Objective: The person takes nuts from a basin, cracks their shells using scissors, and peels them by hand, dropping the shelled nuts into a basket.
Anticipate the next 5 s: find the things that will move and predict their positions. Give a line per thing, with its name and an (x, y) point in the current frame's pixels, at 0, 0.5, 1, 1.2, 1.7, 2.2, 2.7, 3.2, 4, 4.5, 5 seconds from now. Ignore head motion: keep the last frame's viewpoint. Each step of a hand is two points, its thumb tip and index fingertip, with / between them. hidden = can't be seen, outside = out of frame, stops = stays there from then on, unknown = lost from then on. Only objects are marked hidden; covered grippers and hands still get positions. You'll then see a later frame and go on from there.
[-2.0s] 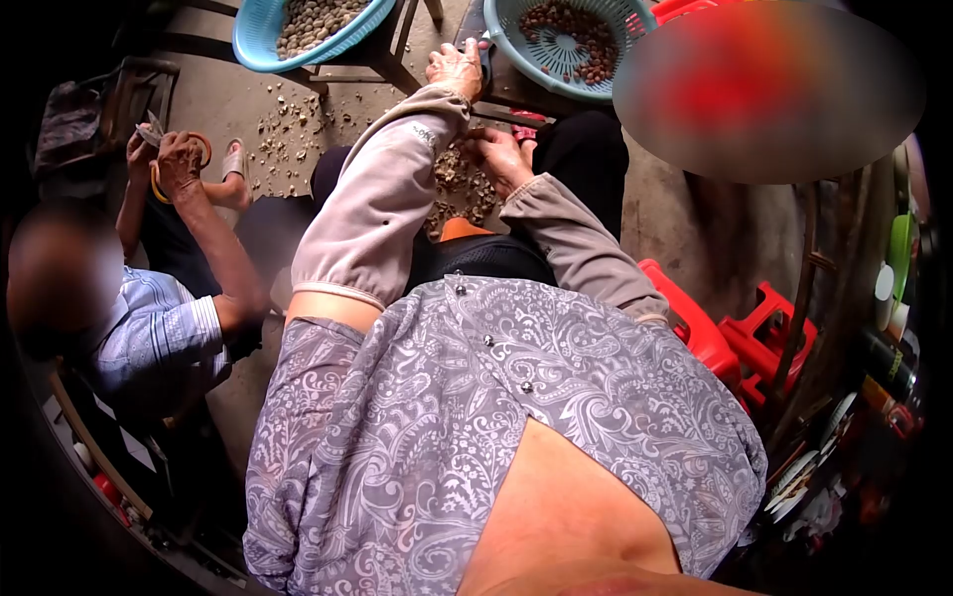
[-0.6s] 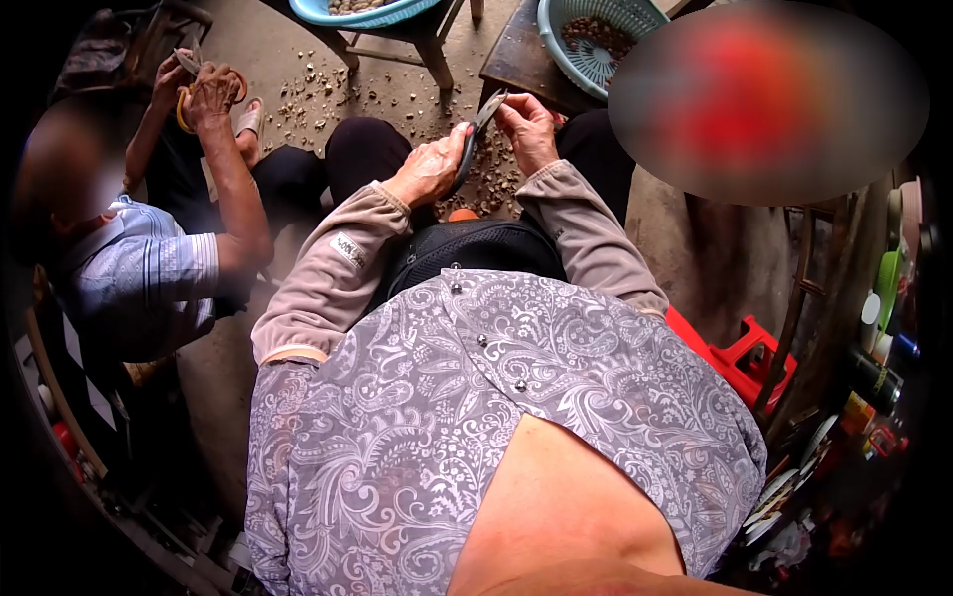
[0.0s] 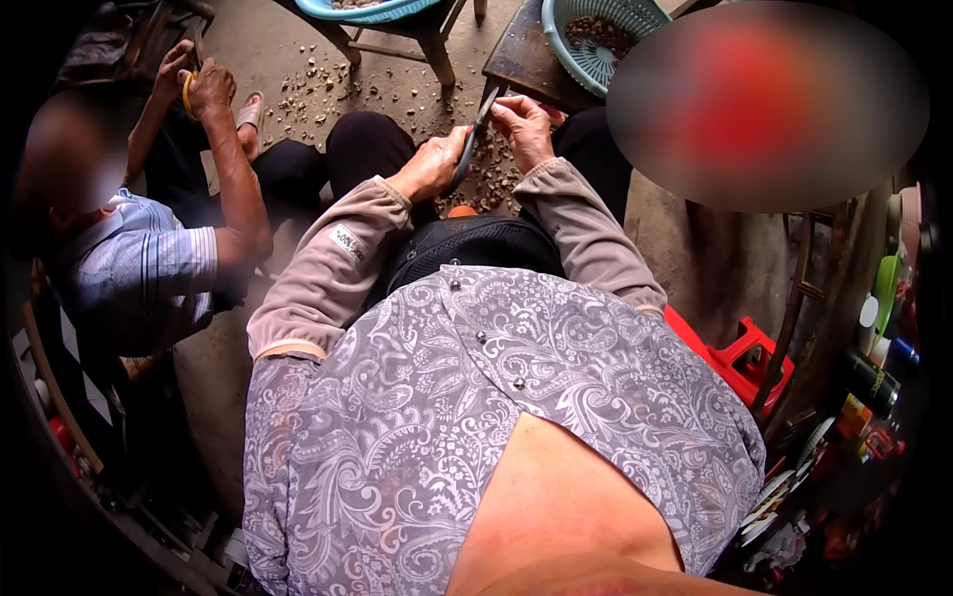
dark-handled scissors: (476, 125) (474, 124) (476, 124) (476, 125) (471, 138) (504, 50) (529, 53) stops
left hand: (469, 157)/(467, 134) (472, 161)/(463, 121) (471, 163)/(464, 122) (472, 163)/(466, 124) (472, 169)/(474, 153) (507, 66)/(488, 51) (509, 104)/(503, 104) (486, 110)/(487, 113) (477, 109)/(477, 113) (478, 110)/(479, 107) (477, 104)/(489, 111)
right hand: (497, 104)/(498, 101) (507, 100)/(508, 91) (498, 103)/(501, 100) (496, 106)/(498, 102) (499, 109)/(501, 107) (518, 109)/(518, 99) (510, 110)/(512, 104) (489, 112)/(490, 105) (485, 114)/(481, 107) (488, 110)/(483, 106) (490, 114)/(488, 106)

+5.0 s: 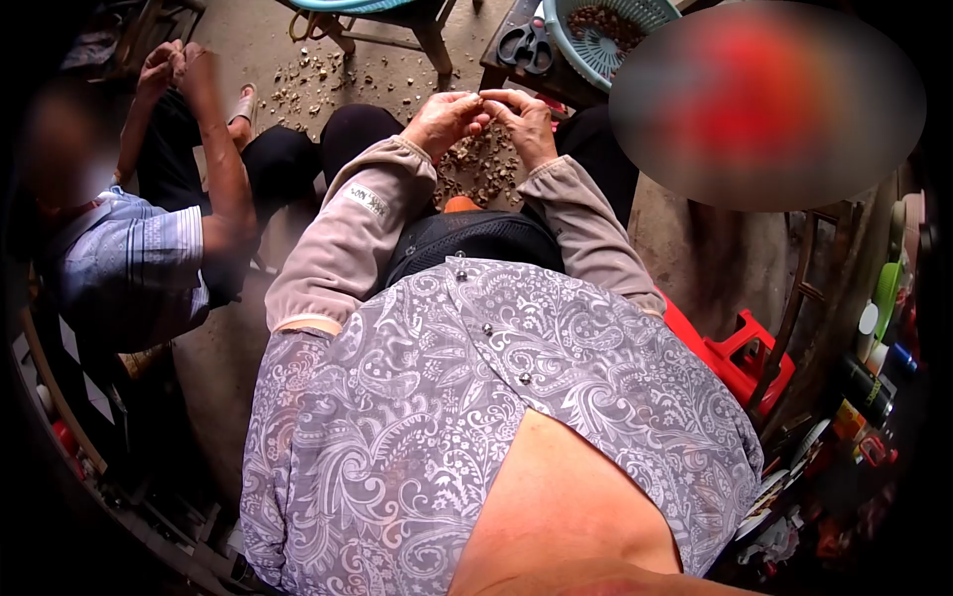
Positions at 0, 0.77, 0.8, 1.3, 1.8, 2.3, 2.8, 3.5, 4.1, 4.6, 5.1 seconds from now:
dark-handled scissors: (529, 42) (529, 42) (529, 42) (529, 42) (540, 43) (458, 105) (473, 122) (472, 123) (471, 122) (466, 131) (470, 118)
small nut: hidden (504, 92) (504, 93) (482, 118) (497, 114) (506, 90) (498, 100) (486, 108) (489, 95) stops
left hand: (476, 95)/(488, 102) (460, 96)/(472, 87) (457, 95)/(469, 86) outside (537, 52)/(524, 23) (475, 121)/(471, 126) (464, 140)/(462, 111) (465, 149)/(460, 125) (470, 152)/(462, 115) (469, 155)/(469, 142) (471, 149)/(466, 112)
right hand: (489, 105)/(487, 97) (511, 94)/(502, 89) (511, 95)/(502, 89) (494, 121)/(485, 115) (493, 121)/(493, 117) (513, 93)/(513, 89) (500, 101)/(503, 98) (491, 102)/(495, 103) (495, 98)/(494, 93) (498, 96)/(494, 93) (502, 93)/(497, 89)

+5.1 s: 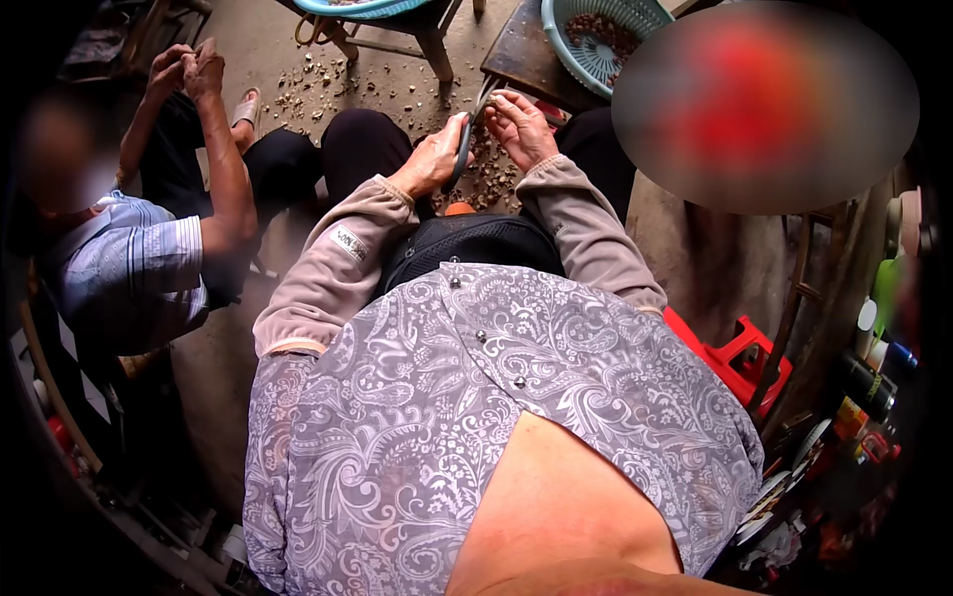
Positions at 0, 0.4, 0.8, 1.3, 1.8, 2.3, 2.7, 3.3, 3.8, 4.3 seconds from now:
dark-handled scissors: (471, 124) (468, 126) (467, 132) (466, 133) (505, 46) (517, 49) stops
small nut: (491, 98) (493, 99) (493, 102) (492, 103) (522, 86) (523, 84) (492, 101) (482, 112) stops
left hand: (471, 154)/(466, 117) (463, 159)/(458, 119) (463, 165)/(459, 131) (474, 158)/(483, 145) (502, 65)/(484, 45) (523, 76)/(523, 75) (491, 106)/(484, 102) (481, 122)/(478, 115) (482, 121)/(479, 124) (478, 112)/(478, 117)
right hand: (502, 99)/(497, 95) (496, 102)/(494, 100) (493, 107)/(493, 106) (505, 100)/(501, 96) (535, 90)/(532, 81) (532, 93)/(533, 85) (505, 101)/(500, 97) (489, 111)/(488, 110) stops

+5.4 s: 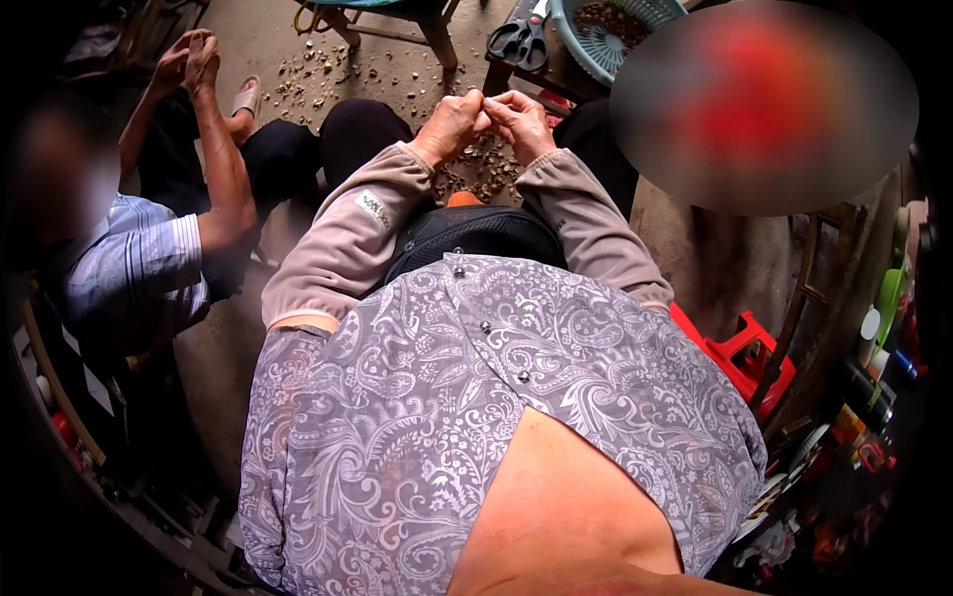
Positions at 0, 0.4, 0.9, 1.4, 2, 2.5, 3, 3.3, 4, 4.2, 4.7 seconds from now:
left hand: (485, 109)/(478, 106) (475, 87)/(479, 86) (487, 107)/(478, 105) (463, 85)/(473, 84) (473, 85)/(487, 100) (475, 90)/(479, 93) (477, 86)/(480, 87) (486, 98)/(481, 97) (478, 92)/(480, 96) (481, 96)/(480, 100) (481, 106)/(471, 104)
right hand: (490, 100)/(489, 102) (500, 93)/(494, 90) (491, 99)/(491, 98) (501, 92)/(494, 90) (488, 97)/(493, 92) (490, 95)/(497, 94) (504, 88)/(504, 85) (495, 94)/(496, 92) (492, 93)/(490, 89) (491, 93)/(490, 90) (484, 105)/(482, 100)

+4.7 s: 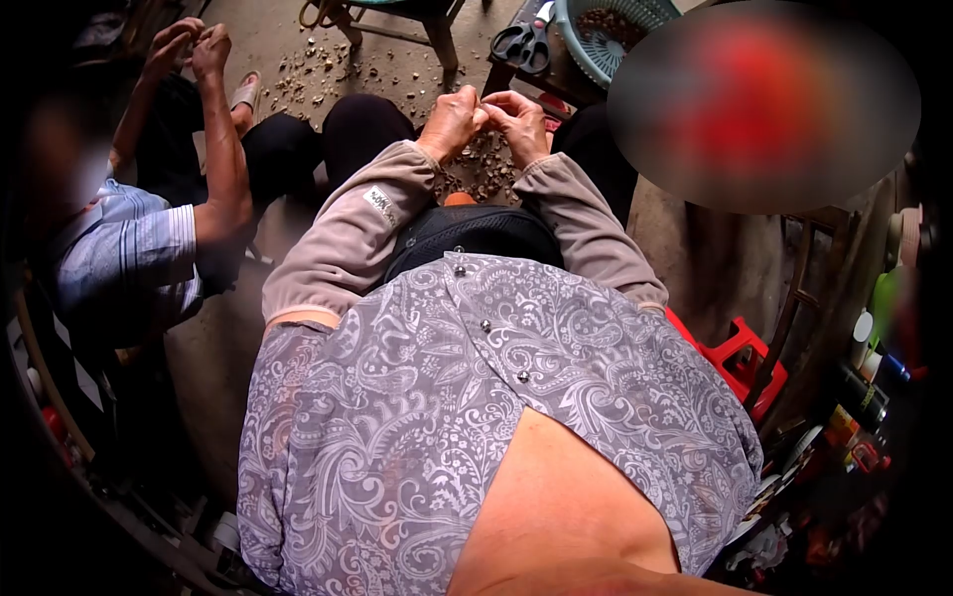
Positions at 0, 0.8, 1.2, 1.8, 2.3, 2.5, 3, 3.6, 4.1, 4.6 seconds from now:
small nut: (479, 103) (471, 102) (477, 105) (484, 72) hidden hidden hidden hidden hidden hidden
handful of unshelled nuts: hidden hidden hidden hidden hidden hidden hidden outside outside (495, 114)
left hand: (482, 106)/(473, 104) (464, 80)/(485, 102) (473, 107)/(484, 105) (489, 66)/(489, 78) (533, 7)/outside outside outside outside outside (486, 97)/(502, 93)
right hand: (486, 105)/(484, 100) (480, 108)/(479, 102) (506, 100)/(514, 94) (476, 150)/(492, 139) (479, 132)/(486, 125) (472, 139)/(475, 123) (480, 125)/(485, 116) (483, 121)/(485, 114) (503, 79)/(484, 81) (525, 85)/(485, 87)

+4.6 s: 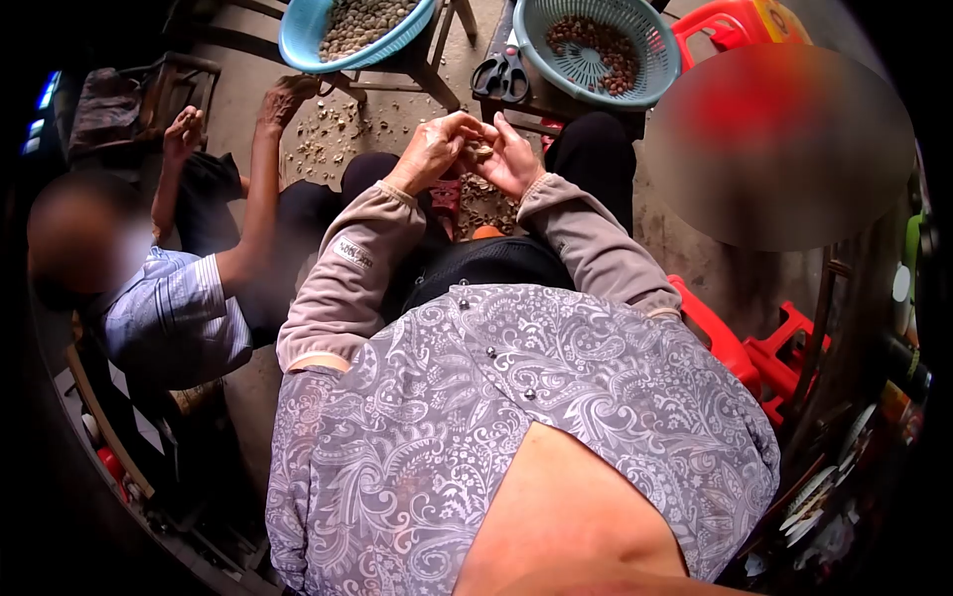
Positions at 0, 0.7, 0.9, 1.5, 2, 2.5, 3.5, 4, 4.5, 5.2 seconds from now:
dark-handled scissors: (503, 72) (503, 72) (503, 72) (503, 72) (503, 72) (503, 72) (503, 72) (503, 72) (493, 110) (476, 178)
handful of unshelled nuts: (478, 148) (503, 149) (504, 148) (558, 159) (599, 141) (620, 154) (529, 174) (504, 155) (507, 156) (512, 159)
left hand: (464, 133)/(478, 126) (496, 145)/(501, 136) (499, 127)/(494, 123) (511, 120)/(516, 117) (542, 216)/(541, 219) (553, 250)/(549, 249) (516, 144)/(514, 146) (497, 64)/(495, 48) (503, 60)/(496, 47) (482, 203)/(468, 164)
right hand: (501, 112)/(463, 124) (514, 122)/(489, 130) (517, 123)/(499, 130) (564, 140)/(559, 141) (607, 126)/(599, 128) (627, 143)/(624, 145) (527, 152)/(520, 153) (499, 125)/(498, 125) (515, 129)/(508, 130) (511, 134)/(503, 132)

